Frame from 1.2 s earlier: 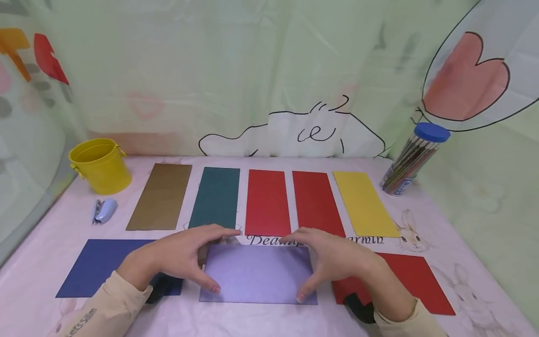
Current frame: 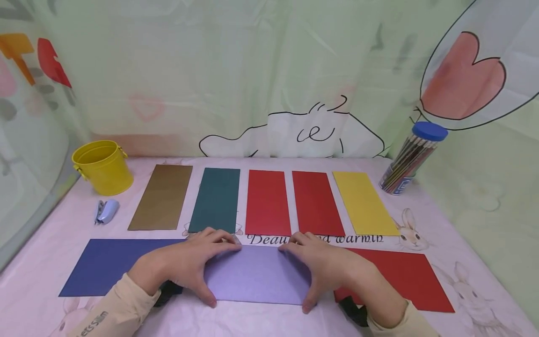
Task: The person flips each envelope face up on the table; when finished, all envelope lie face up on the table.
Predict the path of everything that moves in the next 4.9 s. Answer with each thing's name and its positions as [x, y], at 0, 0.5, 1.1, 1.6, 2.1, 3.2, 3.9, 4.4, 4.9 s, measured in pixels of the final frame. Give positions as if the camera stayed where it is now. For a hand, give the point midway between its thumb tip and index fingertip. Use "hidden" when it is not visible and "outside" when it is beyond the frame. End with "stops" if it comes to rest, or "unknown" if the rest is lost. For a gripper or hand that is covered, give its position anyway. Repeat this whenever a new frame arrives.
lavender envelope: [259, 274] [259, 271] [259, 250] [261, 266] [263, 273] stops
left hand: [244, 274] [241, 273] [241, 237] [243, 247] [243, 266] [243, 264] [241, 265] [177, 262] [113, 271]
right hand: [299, 277] [306, 282] [315, 249] [314, 250] [312, 262] [310, 263] [310, 265] [252, 255] [195, 271]

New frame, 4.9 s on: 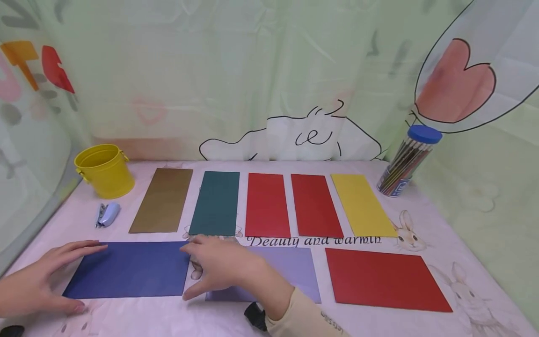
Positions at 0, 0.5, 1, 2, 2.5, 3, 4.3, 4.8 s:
dark blue envelope: [128, 269] [132, 272] [131, 275] [143, 262] [142, 266] [142, 272] stops
left hand: [114, 273] [114, 279] [112, 280] [110, 244] [118, 264] [124, 271] [235, 251] [321, 267]
right hand: [196, 272] [192, 281] [195, 283] [201, 238] [203, 263] [202, 271] [304, 269] [404, 273]

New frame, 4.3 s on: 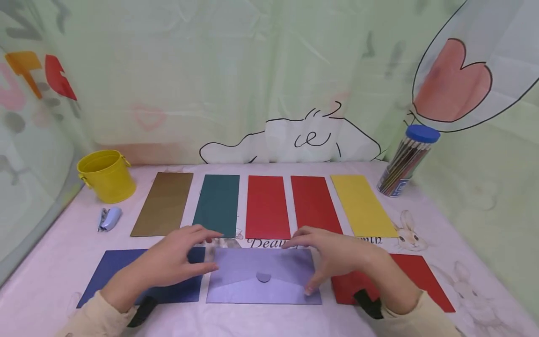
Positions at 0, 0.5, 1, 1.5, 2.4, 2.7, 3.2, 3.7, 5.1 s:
red envelope: [388, 280] [388, 280] [388, 280] [388, 281] [388, 269] [385, 275] [383, 281] stops
left hand: [235, 253] [322, 268] [364, 285] [361, 290] [356, 257] [355, 267] [353, 274] [351, 277] [224, 211]
right hand: [304, 269] [405, 273] [426, 282] [433, 287] [434, 248] [426, 261] [422, 269] [419, 274] [261, 217]

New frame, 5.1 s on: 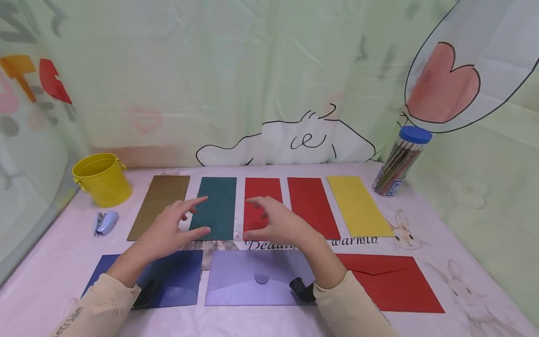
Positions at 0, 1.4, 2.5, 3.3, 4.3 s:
left hand: [221, 213] [170, 233] [157, 214] [164, 231] [211, 209]
right hand: [259, 218] [186, 235] [184, 218] [185, 229] [224, 220]

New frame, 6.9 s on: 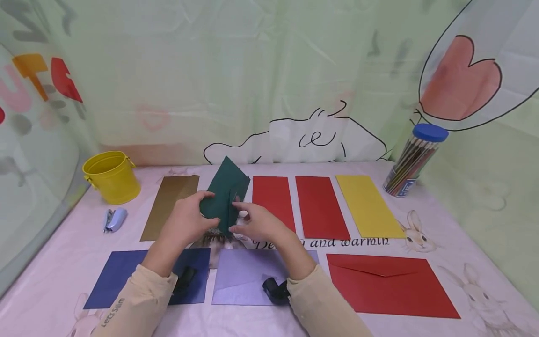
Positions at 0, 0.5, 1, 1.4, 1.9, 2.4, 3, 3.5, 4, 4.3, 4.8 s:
dark green envelope: [225, 195] [224, 207] [223, 209] stops
red envelope: [273, 206] [273, 206] [273, 206] [273, 206] [273, 206] [273, 206] [273, 206] [273, 206] [275, 209] [276, 191] [263, 189]
left hand: [228, 206] [227, 223] [226, 227] [226, 228] [227, 228] [242, 214] [281, 218] [285, 229] [284, 232] [287, 214] [275, 198]
right hand: [244, 216] [247, 228] [248, 230] [247, 230] [247, 230] [255, 217] [300, 224] [304, 228] [305, 231] [310, 214] [295, 214]

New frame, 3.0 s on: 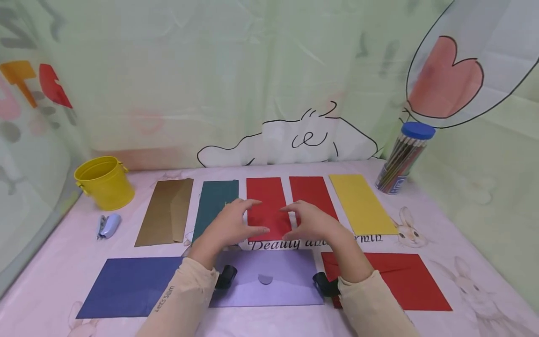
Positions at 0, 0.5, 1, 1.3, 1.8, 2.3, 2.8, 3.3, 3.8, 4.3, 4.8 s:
red envelope: [267, 209] [267, 209] [269, 209] [270, 191] [256, 190] [267, 201] [265, 204] [265, 207] stops
left hand: [276, 218] [280, 229] [279, 232] [281, 214] [269, 199] [271, 216] [272, 224] [273, 227] [274, 230] [298, 222] [334, 228]
right hand: [294, 224] [299, 227] [300, 230] [304, 213] [289, 214] [293, 221] [294, 228] [295, 229] [296, 230] [312, 221] [339, 224]

